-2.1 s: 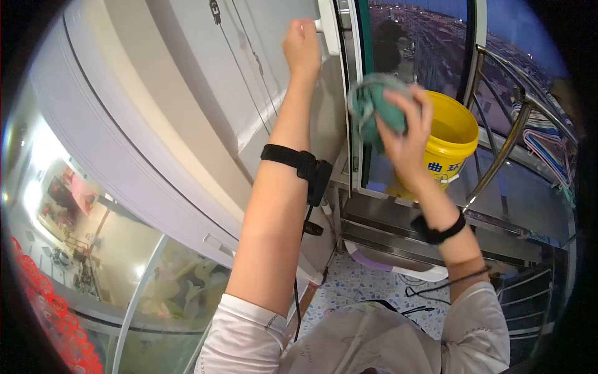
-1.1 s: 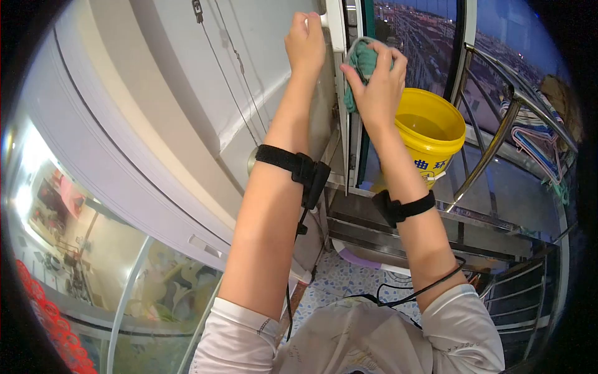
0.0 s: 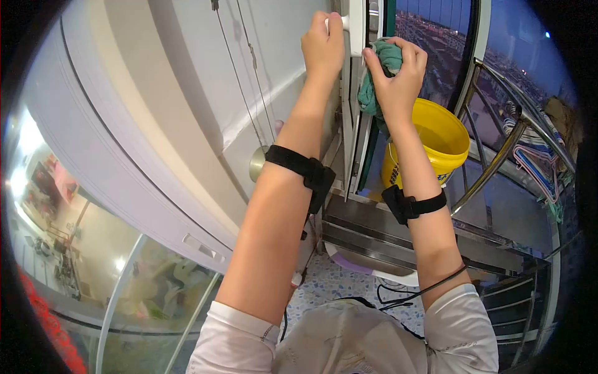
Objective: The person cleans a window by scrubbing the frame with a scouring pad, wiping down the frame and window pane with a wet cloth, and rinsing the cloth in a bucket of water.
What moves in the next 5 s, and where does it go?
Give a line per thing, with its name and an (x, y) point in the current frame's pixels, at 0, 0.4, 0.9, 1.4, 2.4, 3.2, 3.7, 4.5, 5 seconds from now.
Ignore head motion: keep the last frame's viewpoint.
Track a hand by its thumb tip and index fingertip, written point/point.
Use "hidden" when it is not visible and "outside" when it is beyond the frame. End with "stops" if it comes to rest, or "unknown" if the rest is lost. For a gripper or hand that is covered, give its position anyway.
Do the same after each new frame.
green cloth: (377, 75) (375, 81) (376, 84) (375, 73) (377, 72) (339, 193) (349, 240) (359, 277) (358, 283)
green-framed window sash with white handle: (376, 28) (384, 24) (384, 22) (351, 144) stops
left hand: (336, 11)/(332, 19) (332, 13)/(333, 23) (333, 16)/(331, 21) (478, 265)/(494, 285) (491, 301)/(506, 278) (406, 256)/(432, 236) (345, 259)/(329, 232) (335, 279)/(338, 270) (347, 271)/(346, 264)
right hand: (367, 50)/(388, 40) (367, 51)/(385, 40) (368, 52)/(385, 41) (368, 53)/(385, 41) (366, 59)/(385, 46) (342, 193)/(341, 180) (356, 238)/(356, 217) (374, 266)/(369, 253) (376, 250)/(370, 254)

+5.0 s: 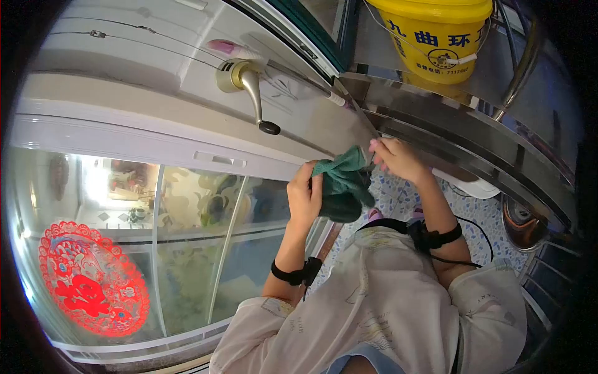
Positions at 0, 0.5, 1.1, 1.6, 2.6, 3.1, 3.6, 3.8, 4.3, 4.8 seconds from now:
green cloth: (343, 184) (344, 163) (372, 155) (346, 117) (345, 100) (344, 101) (346, 99) (346, 110) (345, 110) (347, 102)
left hand: (317, 167)/(318, 160) (313, 146)/(318, 142) (354, 151)/(349, 150) (339, 117)/(338, 114) (337, 104)/(336, 101) (331, 102)/(330, 99) (338, 108)/(336, 103) (336, 118)/(335, 114) (331, 120)/(331, 116) (337, 103)/(330, 96)
right hand: (372, 143)/(374, 148) (367, 144)/(363, 152) (382, 128)/(378, 114) (345, 90)/(349, 82) (362, 66)/(350, 66) (356, 55)/(347, 56) (354, 53)/(348, 54) (357, 64)/(347, 67) (362, 71)/(350, 76) (355, 54)/(344, 58)

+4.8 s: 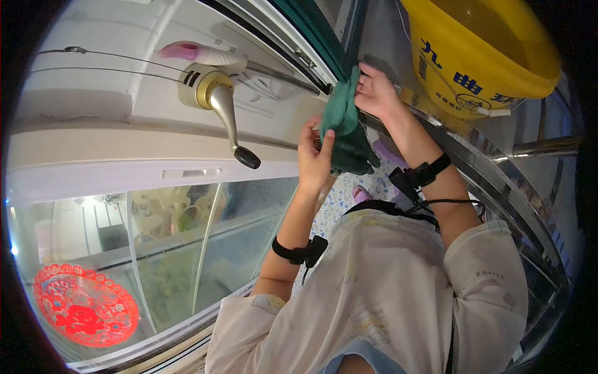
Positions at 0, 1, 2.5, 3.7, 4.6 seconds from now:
green cloth: (344, 123) (375, 87) (425, 99) (329, 107) (356, 116)
left hand: (332, 128)/(324, 115) (425, 84)/(412, 46) (477, 64)/(467, 41) (335, 137)/(326, 108) (357, 111)/(346, 74)
right hand: (361, 59)/(346, 63) (375, 58)/(366, 58) (447, 49)/(436, 42) (349, 64)/(337, 65) (356, 38)/(337, 44)

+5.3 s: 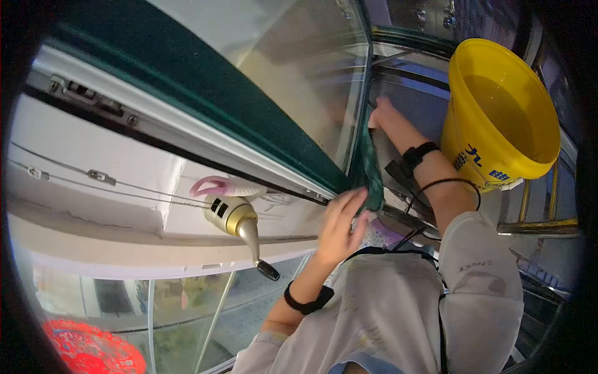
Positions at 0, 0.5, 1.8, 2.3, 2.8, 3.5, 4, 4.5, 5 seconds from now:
green cloth: (369, 166) (370, 135) (356, 201) (336, 206) (344, 227) (380, 178) (351, 187) (354, 195) (353, 186)
green-framed window sash with white handle: (243, 65) (243, 65) (243, 65) (243, 65) (243, 65) (243, 65) (270, 100) (280, 115) (278, 114)
left hand: (364, 209)/(361, 188) (337, 219)/(339, 209) (341, 227)/(328, 211) (354, 217)/(348, 206) (337, 234)/(339, 227) (327, 230)/(316, 207) (325, 218)/(305, 192) stops
right hand: (377, 93)/(365, 99) (386, 60)/(379, 62) (367, 139)/(356, 154) (359, 172)/(340, 179) (358, 197)/(347, 198) (385, 160)/(397, 146) (355, 171)/(354, 173) (345, 195)/(354, 184) (340, 199)/(359, 183)

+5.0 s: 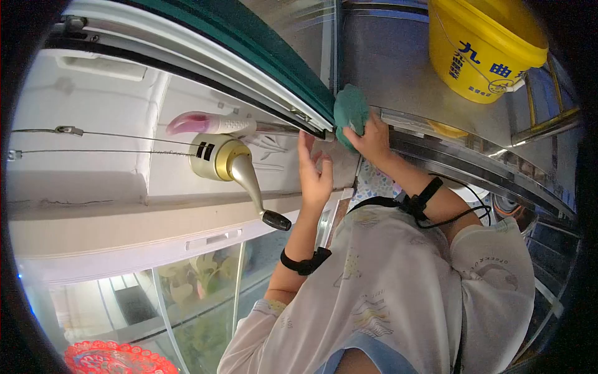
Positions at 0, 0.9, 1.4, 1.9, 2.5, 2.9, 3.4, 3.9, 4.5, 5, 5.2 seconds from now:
green cloth: (350, 112) (344, 121) (310, 86) outside hidden hidden hidden hidden hidden hidden hidden
green-framed window sash with white handle: (252, 42) (261, 46) (247, 15) outside hidden hidden hidden hidden hidden hidden hidden
left hand: (325, 154)/(300, 127) (326, 155)/(300, 127) (331, 155)/(298, 128) (326, 161)/(266, 140) (270, 258)/(150, 203) unknown
right hand: (340, 127)/(356, 108) (348, 139)/(355, 109) (308, 97)/(324, 50) unknown

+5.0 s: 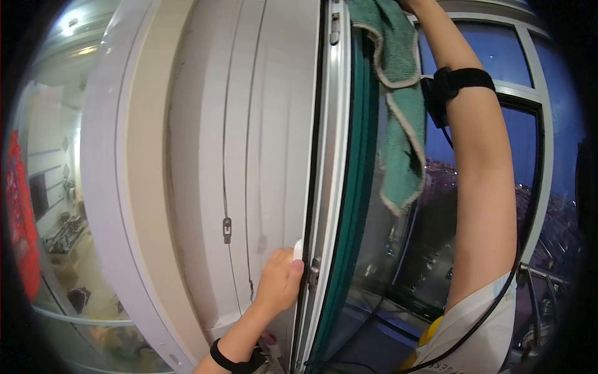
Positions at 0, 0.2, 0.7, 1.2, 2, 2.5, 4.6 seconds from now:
green cloth: (398, 93) (399, 90) (415, 81) (403, 91) (430, 99) (423, 108) (402, 129)
green-framed window sash with white handle: (355, 215) (360, 212) (366, 194) (365, 199) (388, 200) (387, 197) (344, 189)
left hand: (299, 257)/(300, 261) (299, 257)/(300, 259) (297, 259)/(303, 256) (303, 263)/(308, 262) (337, 277)/(330, 280) (336, 280)/(327, 283) (278, 270)/(285, 269)
right hand: outside outside (385, 5)/(375, 11) outside outside outside (410, 43)/(405, 39)

